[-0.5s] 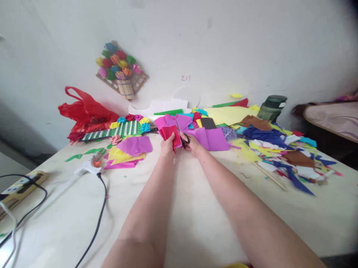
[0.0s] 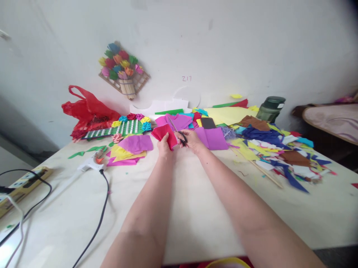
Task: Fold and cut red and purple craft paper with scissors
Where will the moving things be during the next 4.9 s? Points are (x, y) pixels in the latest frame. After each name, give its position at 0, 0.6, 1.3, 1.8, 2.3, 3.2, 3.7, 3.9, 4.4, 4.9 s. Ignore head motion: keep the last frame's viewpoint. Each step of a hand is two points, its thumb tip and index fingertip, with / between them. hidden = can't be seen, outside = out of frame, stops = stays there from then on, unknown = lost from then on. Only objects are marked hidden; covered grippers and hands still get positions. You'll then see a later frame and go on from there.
black-handled scissors: (181, 138) (201, 136) (212, 149) stops
red paper square: (164, 136) (165, 135) (176, 137) (181, 138) (182, 140) stops
small purple paper piece: hidden hidden hidden (180, 122) hidden hidden hidden hidden (182, 127) (170, 136)
left hand: (169, 133)/(168, 133) (169, 133)/(168, 132) (179, 135)/(178, 132) (176, 134)/(176, 137) (177, 135)/(174, 139) (176, 134)/(173, 130) (177, 135)/(174, 128) (177, 135)/(176, 131) (177, 135)/(176, 136) (173, 133)/(173, 136)
right hand: (175, 133)/(177, 137) (201, 137)/(203, 137) (179, 136)/(183, 142) (192, 134)/(194, 140) (188, 136)/(192, 141) (192, 135)/(195, 140) (191, 135)/(191, 137) (191, 135)/(192, 132) (193, 134)/(192, 130) (194, 134)/(193, 133)

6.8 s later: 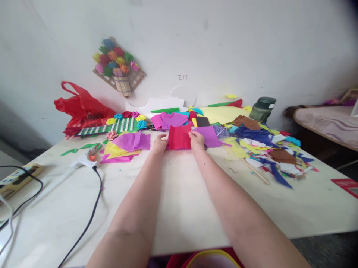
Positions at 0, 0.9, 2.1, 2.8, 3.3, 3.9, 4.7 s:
red paper square: (180, 138) (183, 137) (173, 130) (173, 141) stops
left hand: (170, 141)/(168, 134) (171, 143)/(173, 138) (165, 133)/(169, 132) (172, 141)/(171, 137) (170, 140)/(165, 132) (168, 141)/(162, 131) (166, 143)/(160, 129)
right hand: (188, 132)/(187, 132) (188, 131)/(187, 132) (182, 125)/(182, 125) (182, 135)/(180, 137) (183, 137)/(182, 138) (183, 138)/(183, 136) (182, 138)/(182, 131)

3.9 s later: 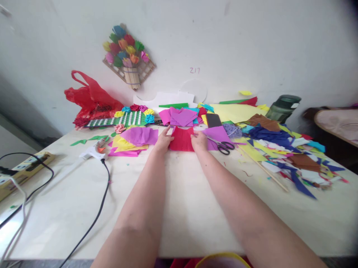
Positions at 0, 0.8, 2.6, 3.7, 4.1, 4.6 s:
left hand: (177, 137)/(170, 127) (175, 139)/(168, 125) (175, 138)/(173, 138) stops
right hand: (192, 135)/(192, 133) (192, 135)/(192, 128) (173, 143)/(177, 135) (192, 135)/(191, 133) (192, 133)/(191, 135) (192, 131)/(191, 132)

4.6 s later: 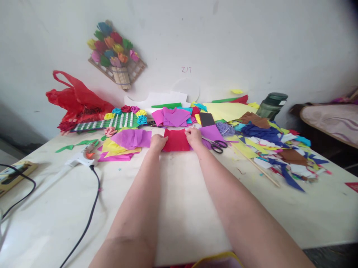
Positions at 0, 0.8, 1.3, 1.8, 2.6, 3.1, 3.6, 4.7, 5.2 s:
red paper square: (176, 140) (176, 140) (176, 140) (177, 140) (172, 141) (169, 141) (169, 141) (173, 141) (173, 141)
long purple paper strip: (204, 136) (204, 136) (204, 136) (204, 136) (200, 138) (197, 140) (196, 140) (199, 138) (199, 137)
right hand: (186, 132)/(185, 133) (186, 136)/(184, 132) (186, 136)/(184, 133) (187, 136)/(184, 132) (168, 142)/(170, 135) (165, 143)/(169, 135) (164, 144)/(171, 134) (172, 143)/(173, 134) (172, 144)/(173, 135)

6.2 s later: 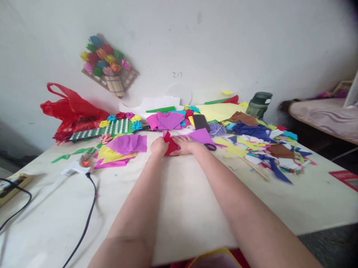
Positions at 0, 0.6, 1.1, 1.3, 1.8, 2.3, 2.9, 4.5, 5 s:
black-handled scissors: (210, 147) (210, 147) (210, 147) (210, 147) (210, 147) (210, 147) (210, 147) (199, 148) (199, 148)
long purple paper strip: (196, 137) (197, 137) (197, 137) (197, 137) (197, 137) (197, 137) (197, 137) (190, 141) (189, 141)
left hand: (169, 143)/(163, 142) (174, 142)/(166, 143) (172, 141)/(168, 141) (172, 141)/(169, 142) (173, 142)/(168, 142) (176, 143)/(169, 143) (175, 143)/(169, 144) (173, 138)/(168, 139) (172, 138)/(167, 140)

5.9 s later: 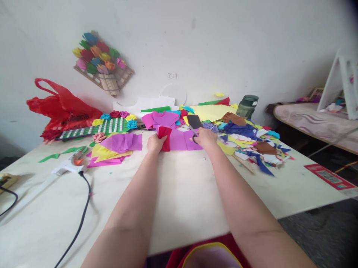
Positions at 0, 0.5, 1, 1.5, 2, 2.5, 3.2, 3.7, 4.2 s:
black-handled scissors: (195, 134) (187, 140) (188, 139) (188, 139) (211, 123) (191, 126) (181, 140) (185, 133) (189, 146)
long purple paper strip: (183, 140) (181, 140) (181, 140) (181, 140) (183, 134) (179, 134) stops
right hand: (191, 138)/(198, 134) (189, 142)/(190, 137) (188, 142)/(189, 137) (189, 142)/(189, 138) (208, 130)/(213, 126) (193, 131)/(194, 124) (173, 137)/(178, 141) (180, 135)/(184, 136) (184, 144)/(185, 151)

